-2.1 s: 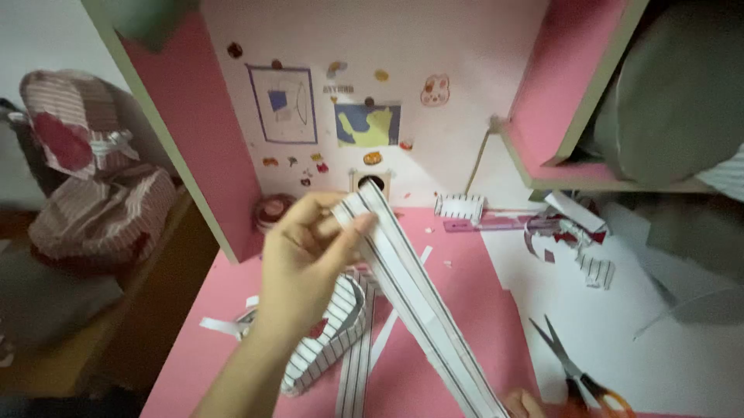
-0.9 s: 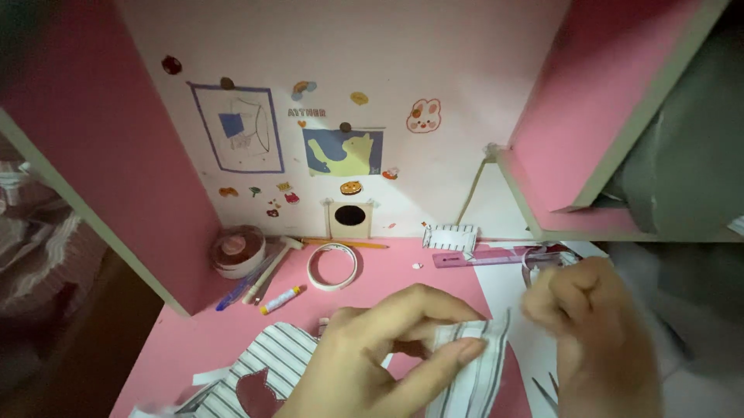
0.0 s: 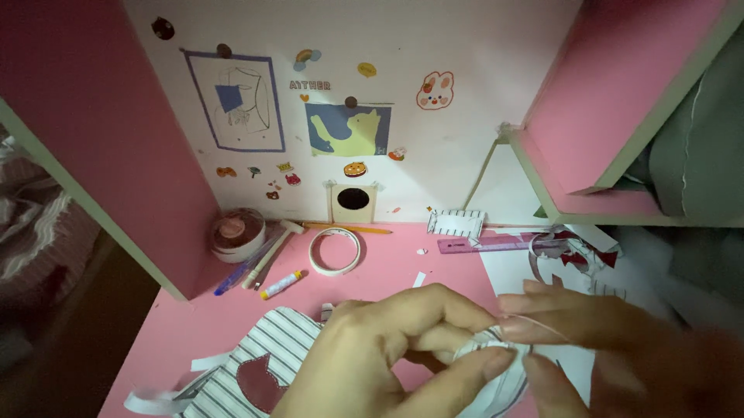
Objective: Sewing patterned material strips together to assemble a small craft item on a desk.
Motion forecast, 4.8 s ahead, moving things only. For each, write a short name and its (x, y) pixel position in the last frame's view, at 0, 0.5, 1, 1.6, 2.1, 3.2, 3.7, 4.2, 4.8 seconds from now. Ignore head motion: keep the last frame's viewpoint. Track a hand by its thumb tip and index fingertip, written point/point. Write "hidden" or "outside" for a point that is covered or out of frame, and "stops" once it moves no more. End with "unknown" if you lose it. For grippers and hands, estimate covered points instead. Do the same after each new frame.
white striped fabric strip: (498, 377) (497, 364) (503, 354) (514, 347) (509, 335) (491, 379) (470, 343) (502, 376) (535, 408)
sewing needle with white thread: (537, 324) (555, 295) (559, 294) hidden hidden (586, 302) hidden hidden hidden
left hand: (503, 355)/(501, 345) (496, 343)/(515, 336) (534, 361)/(521, 333) (516, 327)/(514, 327) (489, 307)/(497, 305) (491, 353)/(487, 370) (468, 307)/(471, 320) (529, 357)/(545, 364) (523, 359)/(532, 357)
right hand: (553, 367)/(519, 337) (531, 324)/(527, 338) (544, 325)/(551, 356) (547, 333)/(526, 292) (601, 351)/(596, 352) (619, 302)/(602, 293) unknown

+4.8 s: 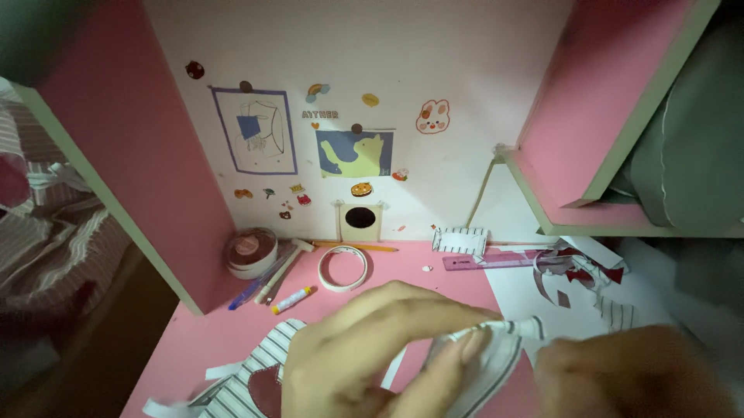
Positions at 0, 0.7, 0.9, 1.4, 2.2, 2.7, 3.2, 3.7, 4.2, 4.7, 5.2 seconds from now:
white striped fabric strip: (491, 362) (464, 339) (463, 358) (492, 356) (495, 354) (495, 346) (477, 335) (473, 349) (478, 345) (478, 354) (476, 357)
left hand: (482, 323)/(489, 322) (455, 302)/(463, 300) (464, 309)/(469, 300) (482, 331)/(491, 327) (493, 323)/(500, 310) (479, 320)/(487, 317) (453, 303)/(471, 293) (454, 319)/(484, 306) (462, 320)/(485, 318) (476, 326)/(490, 316) (470, 324)/(483, 315)
right hand: (549, 375)/(557, 402) (483, 353)/(566, 323) (482, 333)/(506, 341) (564, 324)/(576, 367) (509, 313)/(606, 324) (544, 325)/(557, 352) (656, 360)/(586, 281) (513, 354)/(486, 349) (504, 358)/(526, 401) (509, 366)/(511, 406) (524, 363)/(497, 355)

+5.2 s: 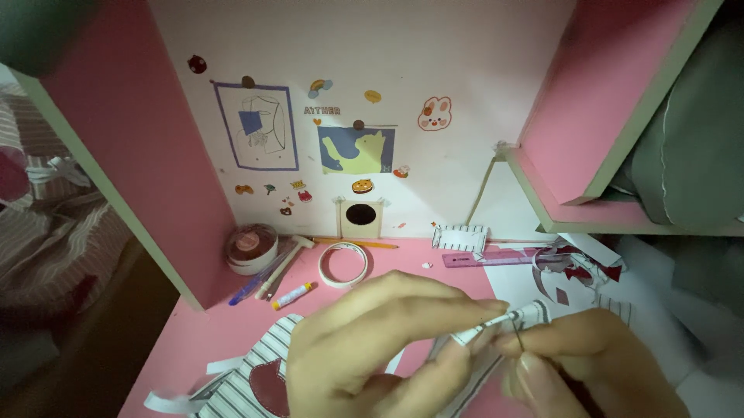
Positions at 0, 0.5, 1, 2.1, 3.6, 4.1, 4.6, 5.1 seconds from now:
white striped fabric strip: (484, 351) (473, 342) (472, 341) (506, 354) (468, 328) (488, 335) (498, 348) (515, 319)
left hand: (478, 319)/(491, 310) (465, 302)/(472, 289) (475, 307)/(481, 296) (491, 339)/(508, 323) (458, 297)/(462, 285) (467, 317)/(486, 307) (487, 331)/(498, 316) (492, 336)/(513, 349)
right hand: (527, 359)/(500, 351) (551, 353)/(536, 362) (588, 281)/(612, 333) (539, 330)/(571, 397) (599, 321)/(600, 339) (540, 370)/(528, 368) (545, 359)/(542, 379) (522, 374)/(520, 373)

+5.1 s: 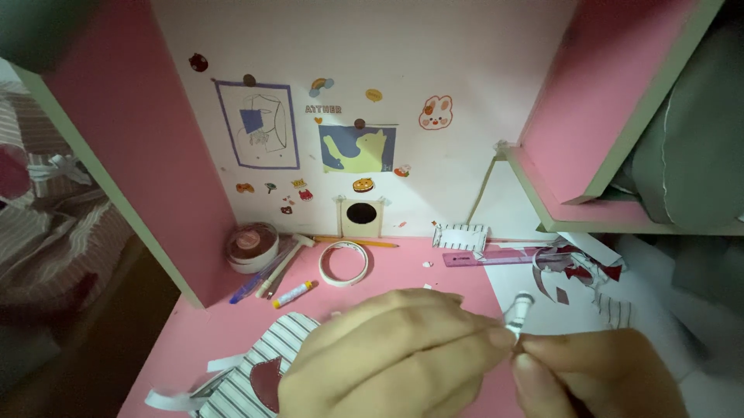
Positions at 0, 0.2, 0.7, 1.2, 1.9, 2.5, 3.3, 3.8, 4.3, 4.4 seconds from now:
white striped fabric strip: (516, 316) (505, 316) (489, 351) (494, 364) (509, 367) (516, 365) (510, 363) (477, 360) (461, 375) (460, 375)
left hand: (493, 333)/(514, 345) (488, 325)/(510, 340) (491, 329)/(492, 320) (505, 328)/(498, 316) (522, 341)/(517, 305) (515, 344)/(508, 330) (526, 347)/(509, 328) (491, 316)/(488, 310) (480, 324)/(478, 317) (480, 326)/(477, 320)
right hand: (522, 373)/(520, 372) (519, 365)/(536, 396) (531, 364)/(566, 381) (599, 317)/(618, 348) (555, 332)/(548, 343) (557, 336)/(580, 340) (548, 321)/(538, 330) (529, 330)/(533, 328) (487, 351)/(498, 321) (485, 355)/(499, 307)

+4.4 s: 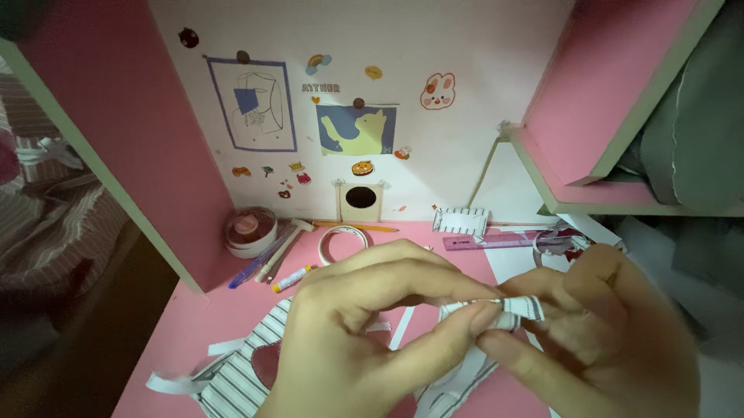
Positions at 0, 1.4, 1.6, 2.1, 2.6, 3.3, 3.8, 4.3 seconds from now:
white striped fabric strip: (467, 360) (514, 348) (505, 337) (477, 312) (499, 323) (523, 296) (518, 323) (532, 295)
sewing needle with white thread: hidden hidden hidden hidden (535, 329) hidden hidden (512, 332)
left hand: (491, 311)/(489, 304) (530, 313)/(519, 301) (513, 305)/(506, 294) (465, 280)/(479, 271) (498, 303)/(502, 290) (516, 310)/(530, 333) (507, 367)/(528, 365) (497, 330)/(523, 325)
right hand: (491, 340)/(506, 291) (542, 308)/(621, 339) (557, 299)/(565, 304) (574, 316)/(523, 313) (543, 366)/(550, 364) (551, 348)/(555, 365) (557, 352)/(573, 374) (515, 347)/(497, 363)

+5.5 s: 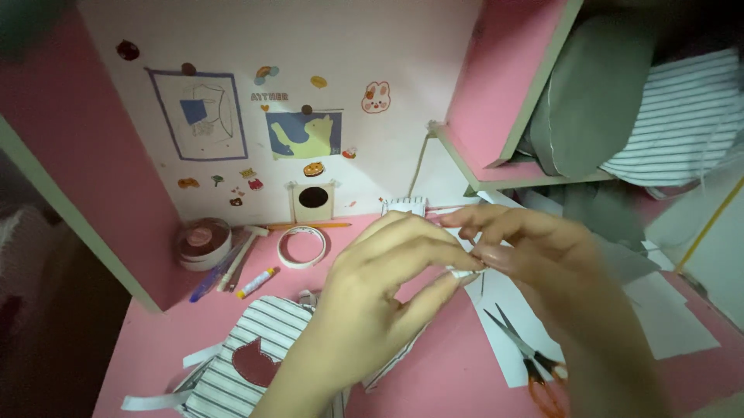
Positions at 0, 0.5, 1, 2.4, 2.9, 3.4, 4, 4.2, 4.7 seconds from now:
white striped fabric strip: (424, 319) (401, 341) (408, 343) (432, 367) (437, 369) (507, 402) (515, 390) (516, 385) (505, 341)
sewing needle with white thread: (482, 283) hidden hidden hidden hidden (639, 304) (670, 281) (679, 291) (705, 175)
left hand: (467, 273)/(477, 266) (427, 280)/(428, 266) (442, 277)/(442, 276) (468, 313)/(468, 310) (471, 320)/(471, 314) (531, 375)/(535, 363) (538, 363)/(480, 331) (531, 351)/(478, 324) (514, 308)/(516, 280)

